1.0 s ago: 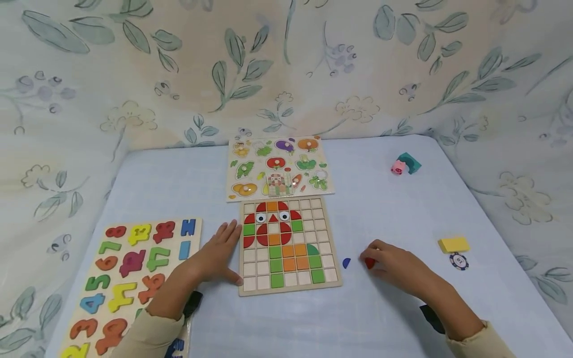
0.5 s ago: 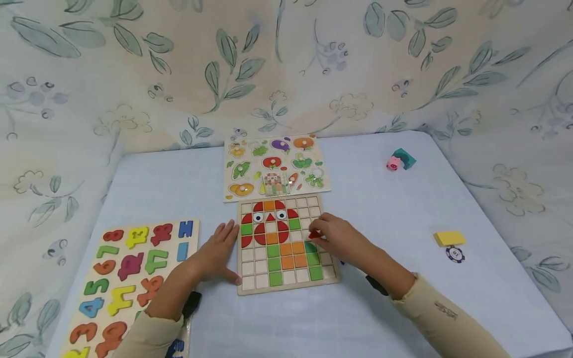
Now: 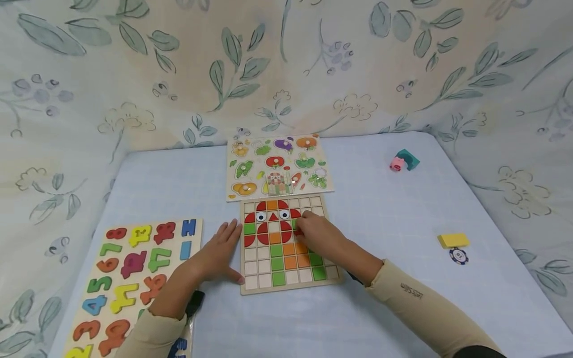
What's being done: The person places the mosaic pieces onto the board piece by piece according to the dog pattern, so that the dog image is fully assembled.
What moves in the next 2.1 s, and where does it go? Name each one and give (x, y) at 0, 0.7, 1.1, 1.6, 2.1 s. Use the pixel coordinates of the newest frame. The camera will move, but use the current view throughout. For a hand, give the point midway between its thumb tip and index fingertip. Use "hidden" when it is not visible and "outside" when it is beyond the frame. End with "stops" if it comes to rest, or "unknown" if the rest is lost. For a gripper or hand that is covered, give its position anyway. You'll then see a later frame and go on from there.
blue semicircle mosaic piece: (346, 261) (346, 261) (346, 261) (348, 260) (326, 246)
right hand: (298, 237) (303, 234) (344, 254) (348, 263) (329, 248)

